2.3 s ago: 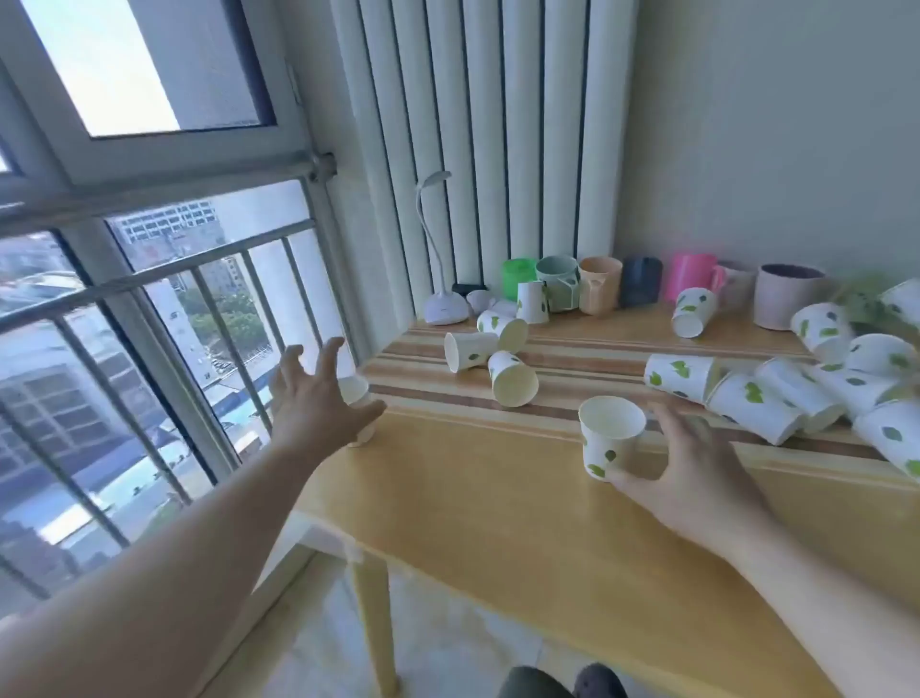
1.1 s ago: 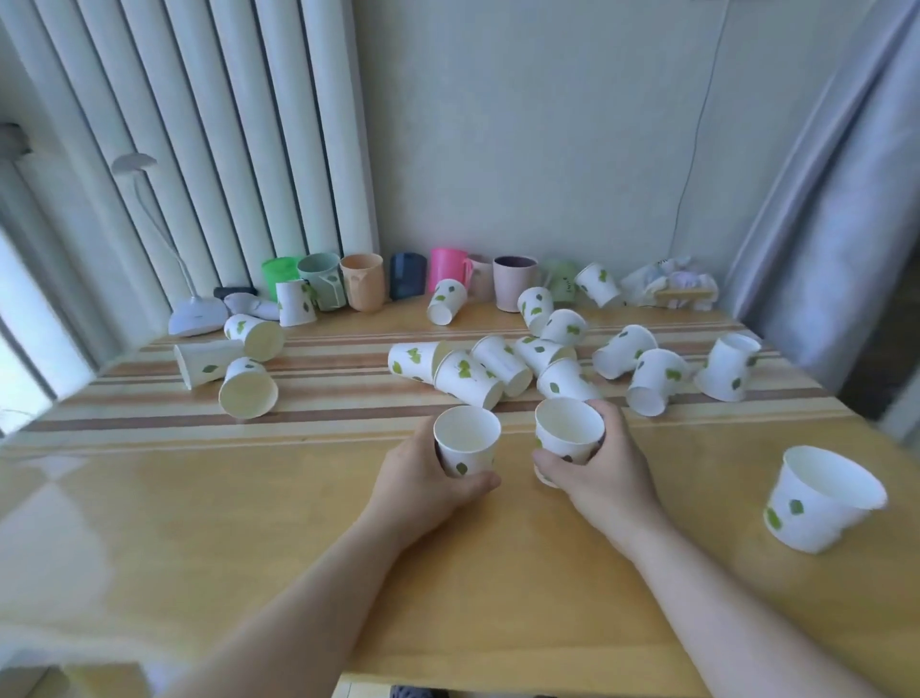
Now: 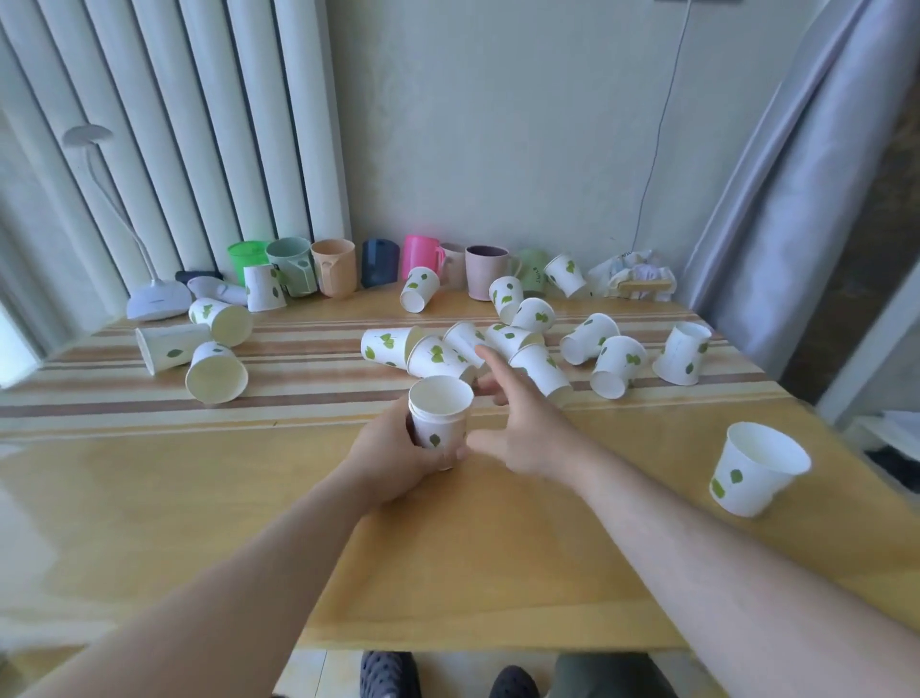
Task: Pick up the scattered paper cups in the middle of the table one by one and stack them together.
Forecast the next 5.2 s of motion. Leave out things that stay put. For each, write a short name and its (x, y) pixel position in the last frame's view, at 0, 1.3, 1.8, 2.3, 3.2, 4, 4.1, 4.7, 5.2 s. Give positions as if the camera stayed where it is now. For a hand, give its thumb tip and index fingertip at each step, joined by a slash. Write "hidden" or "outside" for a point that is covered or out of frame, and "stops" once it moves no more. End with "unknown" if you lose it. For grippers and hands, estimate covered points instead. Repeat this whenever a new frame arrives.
white paper cup with green leaves: (440, 427) (440, 409) (448, 397) (449, 397) (450, 408) (396, 405) stops
white paper cup with green leaves: (542, 373) (447, 374) (452, 376) (454, 378) hidden hidden hidden hidden hidden
white paper cup with green leaves: (617, 366) (617, 366) (607, 364) (592, 356) (451, 384) hidden hidden hidden hidden
white paper cup with green leaves: (467, 344) (467, 344) (467, 344) (467, 344) (467, 344) (457, 337) (460, 338) (433, 313) (388, 351)
left hand: (464, 455)/(444, 411) (467, 425)/(440, 397) (471, 426)/(441, 390) (470, 424)/(441, 388) (470, 432)/(449, 413) (414, 427)/(393, 414) (415, 427)/(394, 415) (421, 427)/(397, 412) (423, 428)/(401, 406)
right hand: (465, 439)/(473, 352) (426, 393)/(448, 330) (610, 346)/(638, 329) (579, 352)/(614, 342) (468, 441)/(494, 348) (436, 380)/(436, 358) (430, 382)/(439, 357) (401, 340)/(413, 304) (375, 379)/(402, 339)

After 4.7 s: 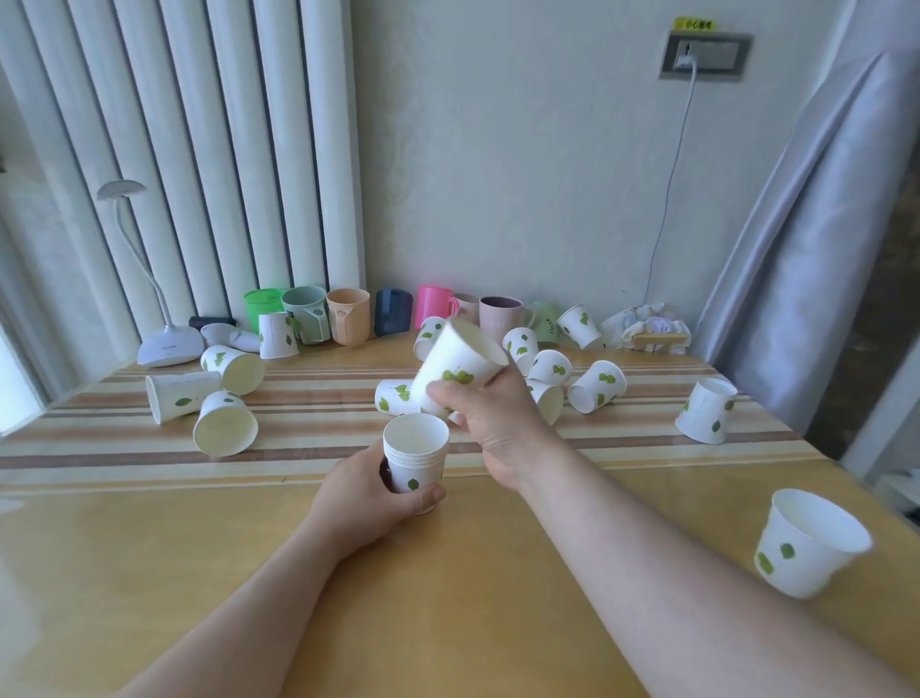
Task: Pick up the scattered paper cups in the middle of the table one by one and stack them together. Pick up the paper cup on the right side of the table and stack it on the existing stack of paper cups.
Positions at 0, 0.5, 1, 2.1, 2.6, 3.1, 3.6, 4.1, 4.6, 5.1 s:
white paper cup with green leaves: (415, 462) (411, 469) (417, 467) (645, 519) (537, 522) (435, 465) (390, 453) (391, 453) (391, 467) (384, 443)
white paper cup with green leaves: (457, 367) (405, 405) (412, 429) hidden hidden hidden hidden hidden hidden hidden
white paper cup with green leaves: (808, 543) (808, 543) (808, 543) (839, 539) (568, 439) (446, 429) hidden hidden hidden hidden
white paper cup with green leaves: (448, 417) (448, 417) (448, 417) (448, 417) (448, 417) (448, 417) (444, 429) (481, 418) (389, 392) hidden
left hand: (441, 487)/(415, 470) (443, 488)/(419, 462) (433, 491)/(415, 466) (683, 565)/(632, 534) (570, 551)/(538, 531) (456, 501)/(426, 481) (418, 481)/(385, 468) (419, 480)/(385, 466) (416, 484)/(384, 464) (405, 470)/(371, 443)
right hand: (425, 394)/(437, 357) (395, 435)/(423, 392) (410, 483)/(432, 408) (759, 541)/(791, 504) (520, 461)/(539, 403) (477, 497)/(475, 409) (440, 429)/(459, 410) (466, 453)/(476, 420) (365, 436)/(386, 378) (409, 417)/(444, 353)

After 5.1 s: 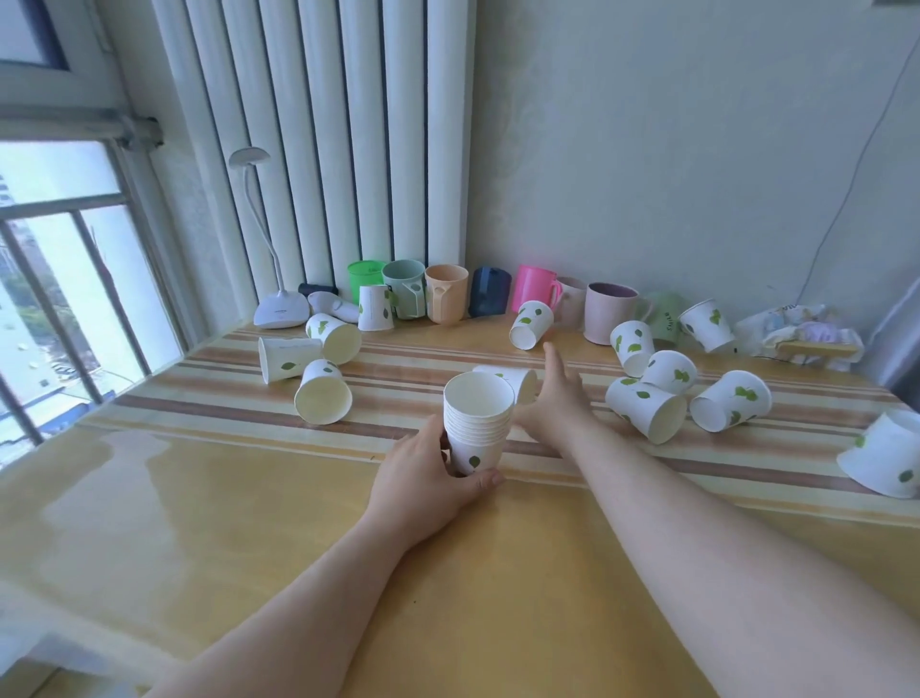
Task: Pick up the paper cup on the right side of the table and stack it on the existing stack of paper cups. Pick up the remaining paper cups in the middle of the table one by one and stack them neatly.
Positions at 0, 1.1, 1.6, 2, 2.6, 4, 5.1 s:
white paper cup with green leaves: (509, 384) (596, 395) (489, 399) hidden hidden hidden hidden
white paper cup with green leaves: (730, 400) (730, 400) (730, 400) (730, 400) (730, 400) (729, 400) (483, 378)
left hand: (497, 470)/(462, 434) (504, 479)/(472, 458) (504, 491)/(474, 456) (504, 487)/(475, 455) (506, 486)/(475, 452) (509, 490)/(481, 452) (497, 474)/(469, 451)
right hand: (504, 410)/(548, 343) (576, 381)/(613, 369) (465, 434)/(515, 341) (633, 430)/(684, 397) (630, 393)/(659, 377) (714, 387)/(756, 392) (527, 379)/(566, 316)

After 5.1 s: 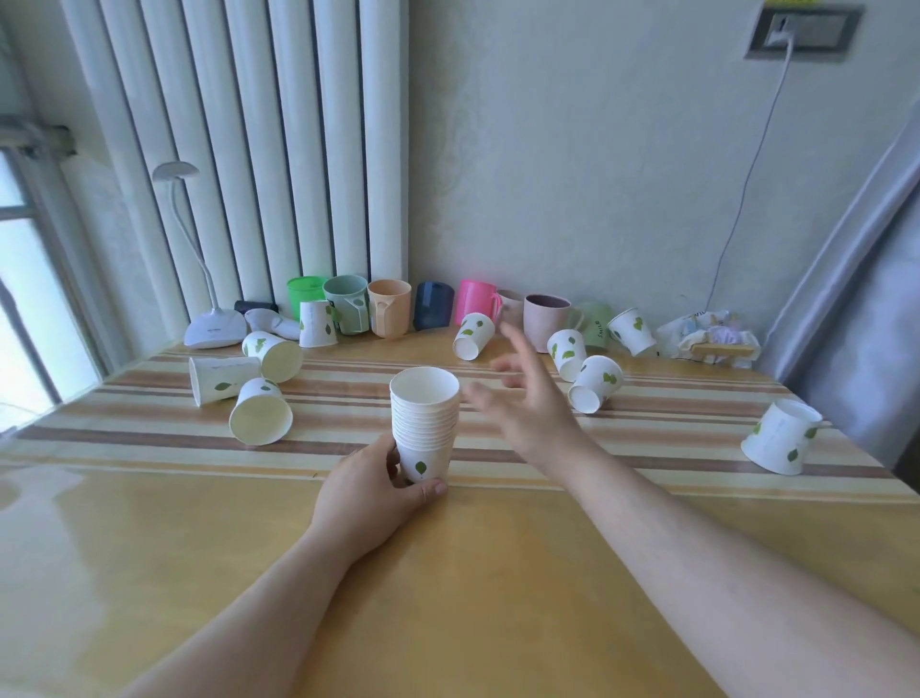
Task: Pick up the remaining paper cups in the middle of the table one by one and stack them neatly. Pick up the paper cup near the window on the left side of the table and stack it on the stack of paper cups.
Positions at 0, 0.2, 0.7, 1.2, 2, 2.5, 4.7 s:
white paper cup with green leaves: (424, 443) (426, 444) (427, 444) (426, 448) (300, 468) (301, 462) (258, 443)
white paper cup with green leaves: (595, 383) (594, 371) (588, 380) (432, 337) hidden hidden hidden
left hand: (441, 482)/(413, 461) (442, 481)/(412, 462) (443, 482)/(415, 457) (448, 482)/(419, 454) (315, 511)/(291, 488) (318, 500)/(288, 482) (283, 473)/(259, 451)
right hand: (463, 386)/(499, 326) (577, 383)/(594, 355) (571, 376)/(603, 370) (423, 351)/(451, 308) (318, 397)/(318, 359) (303, 405)/(293, 412) (256, 403)/(273, 352)

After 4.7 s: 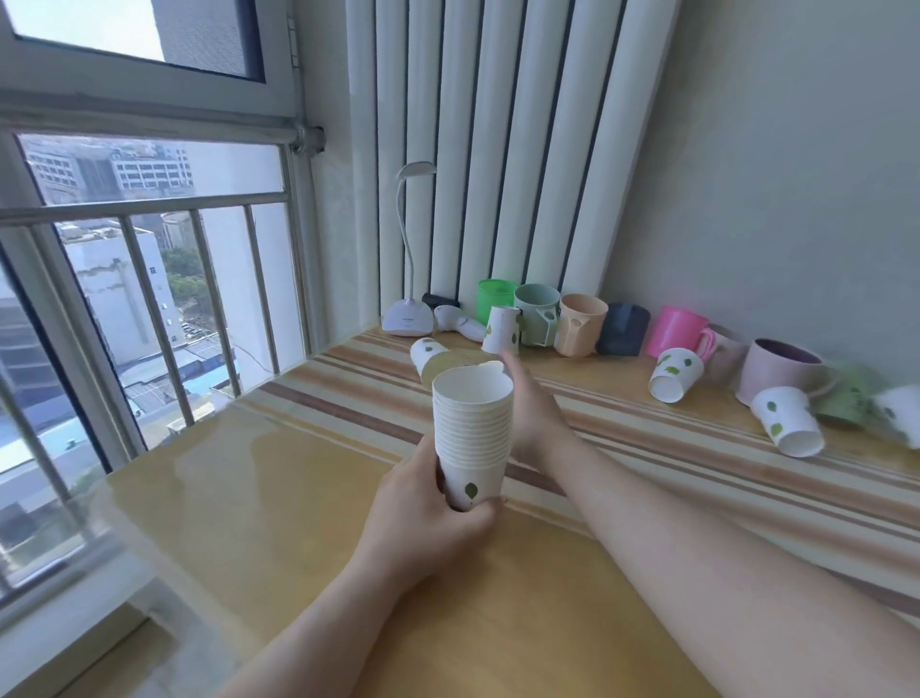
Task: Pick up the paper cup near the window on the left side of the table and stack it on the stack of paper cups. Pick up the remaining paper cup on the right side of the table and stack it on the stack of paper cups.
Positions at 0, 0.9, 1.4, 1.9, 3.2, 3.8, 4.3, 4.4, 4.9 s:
white paper cup with green leaves: (471, 461) (483, 486) (490, 465) (742, 528) (757, 497) (731, 484) stops
white paper cup with green leaves: (433, 360) (333, 361) (359, 368) (550, 392) hidden hidden hidden hidden hidden
white paper cup with green leaves: (788, 420) (788, 420) (788, 420) (788, 420) (788, 420) (788, 420) (761, 403) (770, 414) (812, 367)
left hand: (492, 501)/(471, 469) (330, 349)/(298, 327) (373, 388)/(347, 348) (596, 401)/(546, 331) (778, 554)/(770, 511) (754, 536)/(742, 469) (755, 522)/(730, 475) (756, 523)/(731, 475) (758, 532)/(728, 482)
right hand: (463, 412)/(479, 360) (446, 502)/(525, 379) (457, 507)/(491, 454) (699, 570)/(742, 523) (744, 562)/(773, 498) (827, 437)/(838, 430) (753, 400)/(776, 402) (760, 410)/(788, 399) (801, 390)/(812, 358)

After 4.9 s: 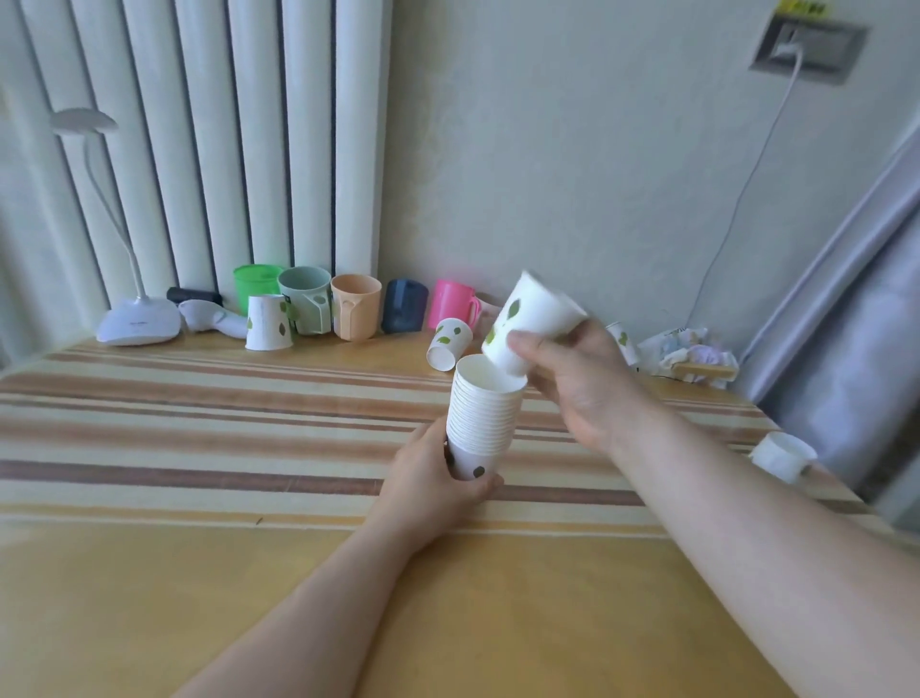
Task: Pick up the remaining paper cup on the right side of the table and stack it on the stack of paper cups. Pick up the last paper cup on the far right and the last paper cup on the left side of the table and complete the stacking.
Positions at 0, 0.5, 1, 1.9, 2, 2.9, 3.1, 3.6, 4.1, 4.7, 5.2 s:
white paper cup with green leaves: (479, 438) (455, 423) (418, 415) (450, 428) (463, 438) (464, 446) (503, 464) (566, 480) (564, 480) (540, 460) (519, 458)
white paper cup with green leaves: (529, 322) (466, 366) hidden hidden hidden hidden hidden hidden hidden hidden hidden
white paper cup with green leaves: (448, 344) (448, 344) (450, 337) (534, 382) (574, 348) (486, 355) (513, 391) hidden hidden hidden hidden
white paper cup with green leaves: (781, 458) (781, 458) (781, 458) (781, 458) (781, 458) (781, 458) (781, 458) (760, 472) (814, 482) (714, 374) (550, 352)
left hand: (497, 476)/(475, 437) (476, 461)/(452, 429) (440, 443)/(417, 420) (471, 473)/(440, 449) (483, 488)/(453, 453) (488, 495)/(464, 447) (518, 529)/(493, 490) (584, 550)/(561, 500) (583, 546)/(560, 497) (559, 517)/(531, 473) (543, 501)/(507, 460)
right hand: (504, 345)/(517, 314) (510, 482)/(507, 401) (444, 353)/(470, 338) (517, 380)/(538, 368) (556, 344)/(575, 337) (457, 391)/(511, 314) (490, 461)/(521, 370) (780, 481)/(756, 407) (810, 519)/(840, 472) (688, 387)/(703, 367) (528, 395)/(548, 351)

